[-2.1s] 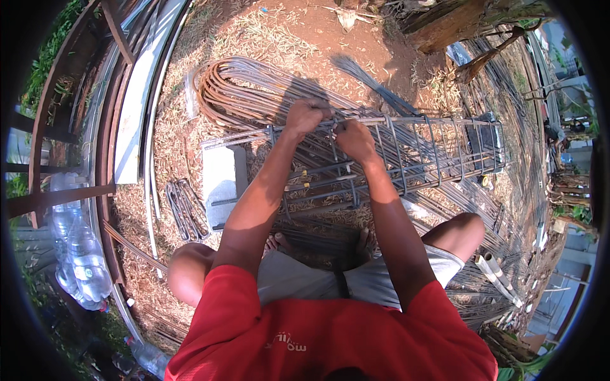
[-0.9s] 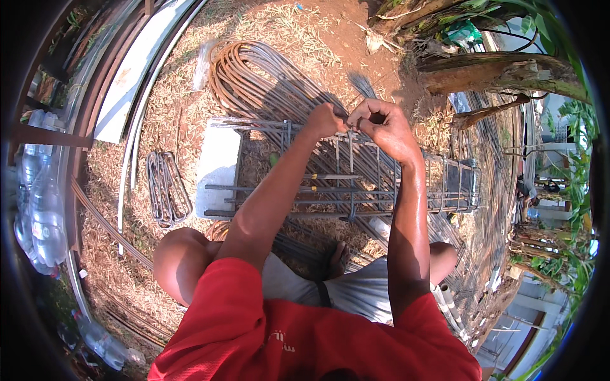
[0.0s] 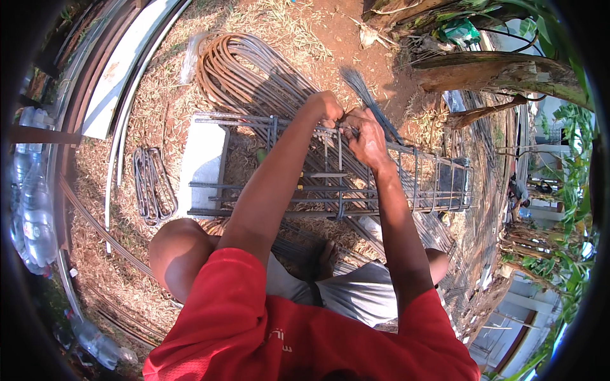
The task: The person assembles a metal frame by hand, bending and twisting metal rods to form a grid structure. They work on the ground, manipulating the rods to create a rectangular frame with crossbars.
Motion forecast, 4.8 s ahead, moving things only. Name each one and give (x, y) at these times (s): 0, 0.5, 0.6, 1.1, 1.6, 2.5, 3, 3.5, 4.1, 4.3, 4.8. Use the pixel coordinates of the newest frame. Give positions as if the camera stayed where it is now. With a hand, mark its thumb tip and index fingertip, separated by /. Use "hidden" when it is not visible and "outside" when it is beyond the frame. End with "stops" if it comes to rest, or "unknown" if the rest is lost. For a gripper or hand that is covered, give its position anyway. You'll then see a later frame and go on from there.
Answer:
metal pincers with dark handles and yellow bands: (304, 181) (304, 181) (304, 181) (304, 181) (321, 179) (381, 117) (372, 113) (365, 101) (378, 140) stops
left hand: (337, 115)/(332, 119) (348, 94)/(339, 106) (341, 107)/(338, 114) (332, 136)/(329, 125) (333, 138)/(331, 127) (333, 137)/(334, 126) (332, 137)/(337, 121) (331, 136)/(339, 120) (331, 141)/(338, 126) (327, 138)/(338, 120) (368, 149)/(374, 135)
right hand: (351, 131)/(345, 126) (352, 130)/(345, 118) (347, 125)/(345, 117) (330, 162)/(331, 143) (342, 192)/(326, 170) (399, 118)/(385, 113) (392, 110)/(376, 109) (384, 100)/(382, 97) (380, 155)/(386, 147) (374, 159)/(384, 147) (389, 153)/(389, 129)

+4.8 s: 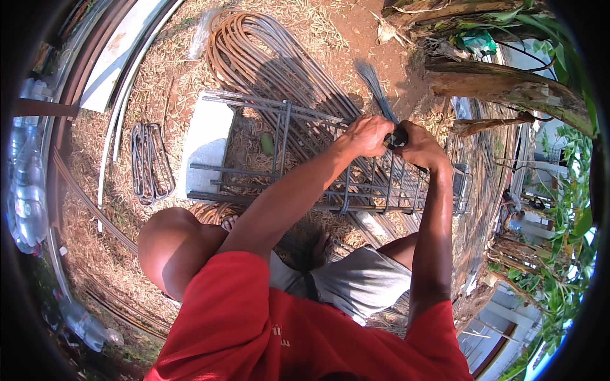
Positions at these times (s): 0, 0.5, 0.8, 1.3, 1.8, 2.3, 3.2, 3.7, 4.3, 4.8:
metal pincers with dark handles and yellow bands: (390, 139) (390, 143) (384, 107) (396, 109) (393, 100) (428, 148) (455, 158) (467, 176) (424, 185) (429, 184)
thin piece of tie wire: hidden hidden hidden hidden hidden hidden (415, 157) (461, 165) (431, 136) (455, 179)
left hand: (377, 146)/(384, 132) (372, 148)/(389, 136) (386, 128)/(383, 117) (392, 118)/(390, 107) (392, 118)/(390, 114) (420, 165)/(419, 150) (450, 146)/(443, 160) (464, 169)/(456, 166) (437, 133)/(430, 134) (457, 184)/(452, 182)
right hand: (398, 152)/(400, 128) (403, 164)/(421, 147) (389, 142)/(406, 135) (433, 80)/(429, 92) (443, 67)/(421, 81) (476, 133)/(466, 141) (484, 146)/(486, 138) (492, 185)/(490, 158) (409, 191)/(409, 176) (450, 188)/(452, 176)

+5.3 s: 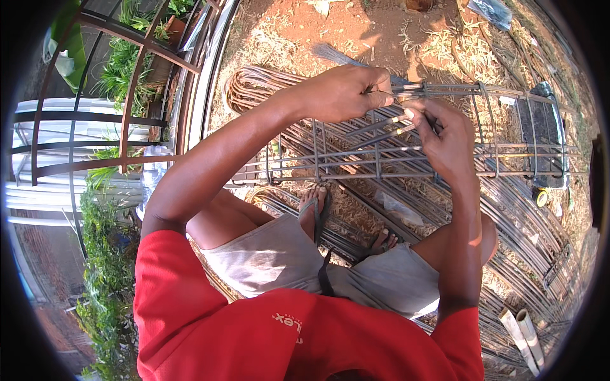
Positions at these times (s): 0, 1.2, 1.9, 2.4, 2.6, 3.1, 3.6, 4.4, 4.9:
thin piece of tie wire: (397, 100) (333, 102) (328, 99) (319, 100) (317, 105) (315, 103) (319, 104) (324, 102) (324, 88)
left hand: (391, 101)/(377, 97) (325, 100)/(332, 97) (327, 86)/(329, 90) (310, 93)/(310, 96) (307, 116)/(308, 112) (310, 113)/(306, 105) (319, 109)/(322, 99) (321, 93)/(322, 92) (322, 92)/(326, 89)
right hand: (415, 114)/(411, 106) (346, 150)/(347, 146) (327, 114)/(337, 114) (322, 106)/(333, 108) (321, 103)/(331, 108) (318, 99)/(331, 114) (318, 103)/(331, 113) (322, 110)/(333, 113) (326, 87)/(334, 83)

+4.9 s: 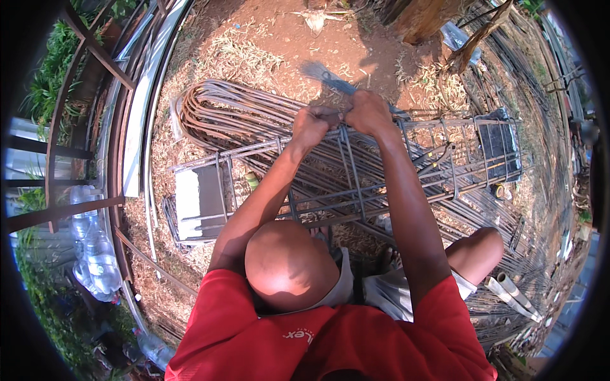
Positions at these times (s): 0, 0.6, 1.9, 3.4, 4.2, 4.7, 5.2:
metal pincers with dark handles and yellow bands: (431, 158) (431, 158) (431, 158) (441, 134) (359, 94) (354, 92) (351, 89)
thin piece of tie wire: (341, 115) (348, 103) (336, 111) (337, 131) stops
left hand: (337, 120)/(339, 117) (334, 121)/(328, 126) (343, 104)/(340, 109) (334, 139)/(333, 127) (337, 139)/(337, 126) (337, 140)/(336, 127) (336, 140)/(336, 119)
right hand: (350, 115)/(353, 111) (389, 82)/(377, 76) (343, 126)/(342, 124) (432, 144)/(430, 129) (352, 74)/(348, 75) (346, 75)/(343, 81) (340, 50)/(343, 60)

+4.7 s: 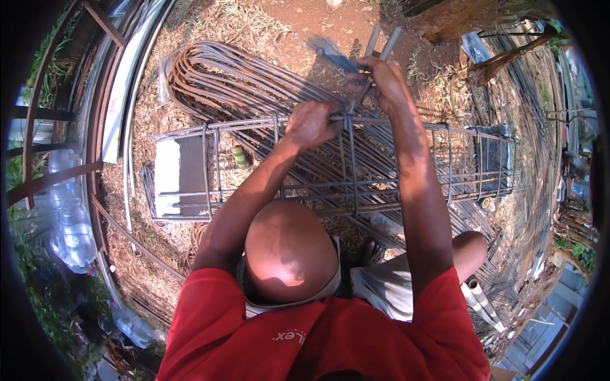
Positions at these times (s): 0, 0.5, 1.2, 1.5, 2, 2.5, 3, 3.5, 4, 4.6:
metal pincers with dark handles and yellow bands: (367, 79) (365, 76) (377, 82) (391, 82) (378, 80) (390, 98) (373, 68) (380, 67) (380, 64) (418, 173)
thin piece of tie wire: (345, 114) (346, 115) (346, 114) hidden hidden hidden hidden hidden hidden (406, 165)
left hand: (339, 126)/(340, 111) (339, 126)/(342, 104) (341, 128)/(341, 106) (370, 119)/(367, 88) (390, 96)/(376, 96) (394, 115)/(380, 100) (387, 85)/(389, 78) (393, 75)/(388, 79) (394, 79)/(390, 76) (418, 186)/(412, 173)
right hand: (363, 59)/(357, 64) (363, 32)/(363, 43) (389, 54)/(384, 56) (402, 51)/(404, 64) (428, 31)/(404, 33) (450, 51)/(441, 68) (359, 19)/(370, 27) (400, 12)/(385, 24) (408, 16)/(395, 29) (492, 164)/(474, 186)

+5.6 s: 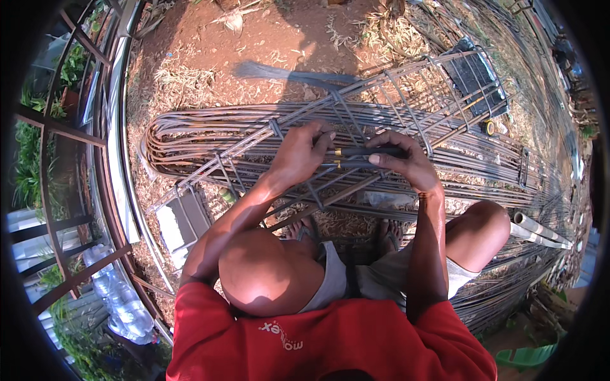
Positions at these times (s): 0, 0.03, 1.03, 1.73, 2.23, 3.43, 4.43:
metal pincers with dark handles and yellow bands: (339, 157) (339, 159) (360, 146) (401, 139) (387, 147) hidden hidden
thin piece of tie wire: (326, 139) (326, 140) (351, 140) (328, 76) (335, 86) (325, 96) (328, 91)
left hand: (332, 135)/(329, 138) (331, 135)/(328, 137) (335, 143)/(338, 137) (331, 81)/(327, 70) (333, 80)/(330, 85) (329, 114)/(324, 98) (325, 80)/(326, 84)
right hand: (375, 150)/(375, 150) (373, 157)/(373, 152) (359, 149)/(359, 144) (404, 136)/(397, 130) (348, 102)/(341, 98) (330, 93)/(343, 98) (331, 94)/(343, 98)

